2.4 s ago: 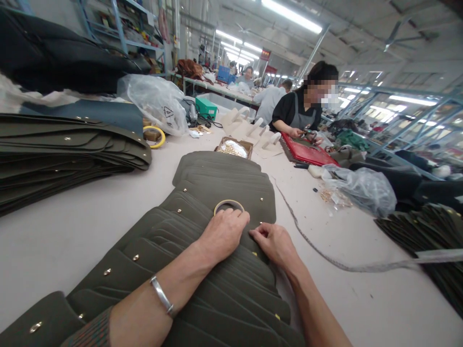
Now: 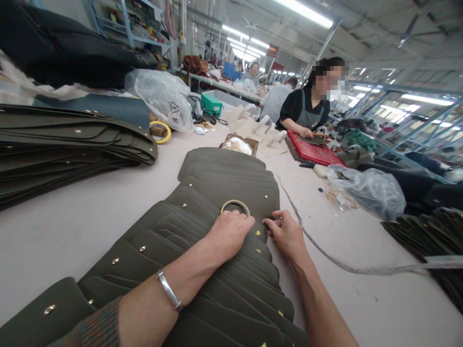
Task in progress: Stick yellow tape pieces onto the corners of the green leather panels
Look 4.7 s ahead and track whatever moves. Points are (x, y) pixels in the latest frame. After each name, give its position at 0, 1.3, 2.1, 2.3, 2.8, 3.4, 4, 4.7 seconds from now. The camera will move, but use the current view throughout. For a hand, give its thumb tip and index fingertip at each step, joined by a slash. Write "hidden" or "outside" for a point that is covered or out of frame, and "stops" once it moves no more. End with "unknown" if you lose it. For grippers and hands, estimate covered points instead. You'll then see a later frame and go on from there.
small yellow tape piece: hidden hidden hidden (257, 221) (267, 208) stops
left hand: (246, 226)/(247, 231) (256, 228)/(267, 211) (252, 221)/(252, 225) (253, 220)/(253, 224) (246, 222)/(248, 225) stops
right hand: (267, 220)/(268, 217) (267, 226)/(262, 221) (262, 224)/(258, 226) (258, 218)/(257, 222) (269, 207)/(268, 209) (266, 206)/(266, 205) (267, 208)/(264, 211) (266, 203)/(270, 209)

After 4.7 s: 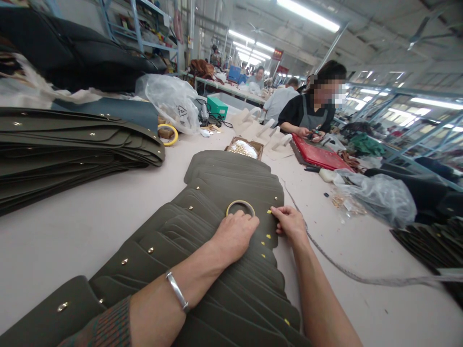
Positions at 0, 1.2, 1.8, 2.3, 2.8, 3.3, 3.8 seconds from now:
yellow tape roll: (241, 210) (241, 211) (241, 210) (254, 196) (250, 172) (220, 134) hidden
stack of green leather panels: (219, 289) (219, 289) (221, 280) (218, 316) outside outside outside
left hand: (248, 227)/(254, 232) (248, 228)/(253, 232) (254, 228)/(255, 228) (265, 216)/(270, 210) (270, 194)/(276, 191) (247, 160)/(259, 154) unknown
right hand: (271, 207)/(276, 214) (271, 235)/(271, 222) (258, 207)/(257, 202) (254, 217)/(253, 217) (212, 299)/(205, 258) outside/(191, 263) outside/(182, 286)

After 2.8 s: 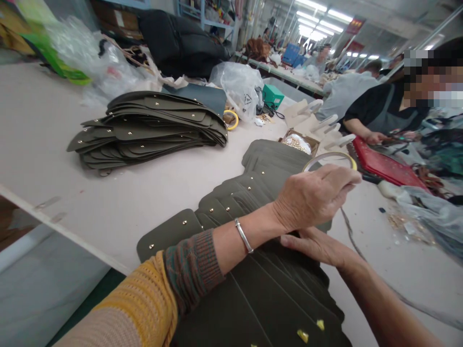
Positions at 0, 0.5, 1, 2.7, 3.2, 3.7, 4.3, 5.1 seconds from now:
yellow tape roll: (331, 165) (335, 134) hidden (140, 177) stops
stack of green leather panels: (271, 280) (249, 266) (229, 286) (206, 292) (232, 305) hidden outside (270, 260)
left hand: (352, 185)/(355, 185) (362, 154)/(372, 152) (276, 184)/(232, 148) unknown
right hand: (278, 247)/(266, 223) (246, 314)/(261, 221) (240, 320)/(255, 233) (243, 326)/(247, 246) unknown

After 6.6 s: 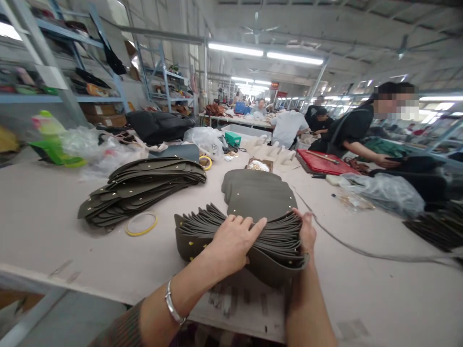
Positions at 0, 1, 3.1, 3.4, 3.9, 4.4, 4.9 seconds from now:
stack of green leather panels: (242, 246) (236, 237) (244, 246) (232, 240) (230, 238) (235, 229) (240, 214)
left hand: (250, 261)/(267, 220) (251, 257)/(263, 218) (258, 247)/(267, 224) (256, 250)/(268, 221) (256, 252)/(270, 220) (256, 233)/(268, 208) (257, 217)/(263, 188)
right hand: (310, 212)/(293, 212) (294, 250)/(304, 233) unknown

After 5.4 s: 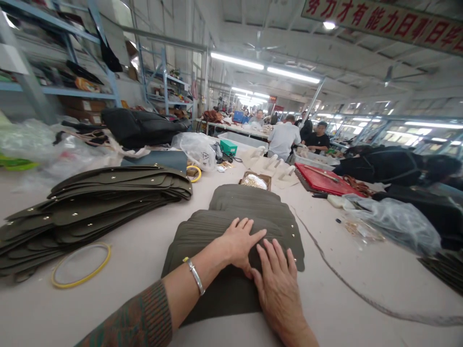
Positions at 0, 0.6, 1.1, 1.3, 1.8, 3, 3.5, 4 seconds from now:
yellow tape roll: (82, 265) (82, 265) (82, 265) (82, 265) (92, 274) outside outside outside
stack of green leather panels: (228, 260) (228, 270) (233, 289) (232, 290) (227, 281) stops
left hand: (251, 276)/(265, 229) (260, 306)/(264, 255) (209, 286)/(221, 264) (123, 268)/(134, 248) (71, 301)/(78, 302) outside outside outside
right hand: (260, 268)/(258, 248) (257, 298)/(260, 274) (246, 332)/(245, 305) (246, 340)/(245, 309) outside/(247, 345) outside outside outside

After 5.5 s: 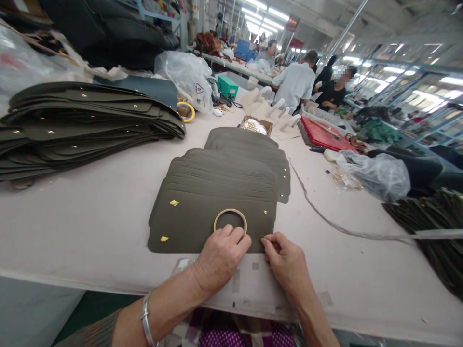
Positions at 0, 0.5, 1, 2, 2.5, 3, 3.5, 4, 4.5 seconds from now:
yellow tape roll: (230, 223) (230, 223) (229, 221) (229, 233) (230, 222) (230, 223) (230, 223) (225, 218) (226, 239)
single green leather panel: (211, 224) (211, 224) (211, 224) (211, 224) (211, 224) (201, 230) (202, 231) (196, 237) (190, 250)
small yellow tape piece: (263, 238) (262, 241) (259, 244) (256, 251) (254, 255) stops
small yellow tape piece: hidden hidden hidden (252, 253) (257, 226) (255, 223) (255, 223) (248, 242) hidden
left hand: (245, 245)/(244, 247) (244, 246)/(244, 247) (242, 243)/(248, 241) (248, 257)/(244, 265) (243, 246)/(242, 248) (244, 248)/(243, 249) (244, 248)/(242, 249) (239, 240)/(244, 239) (239, 262)/(249, 242)
right hand: (264, 239)/(264, 242) (268, 246)/(262, 246) (262, 247)/(261, 253) (256, 257)/(251, 261) (260, 228)/(258, 232) (260, 224)/(263, 218) (257, 224)/(254, 226) (253, 241)/(251, 247) (251, 264)/(240, 261)

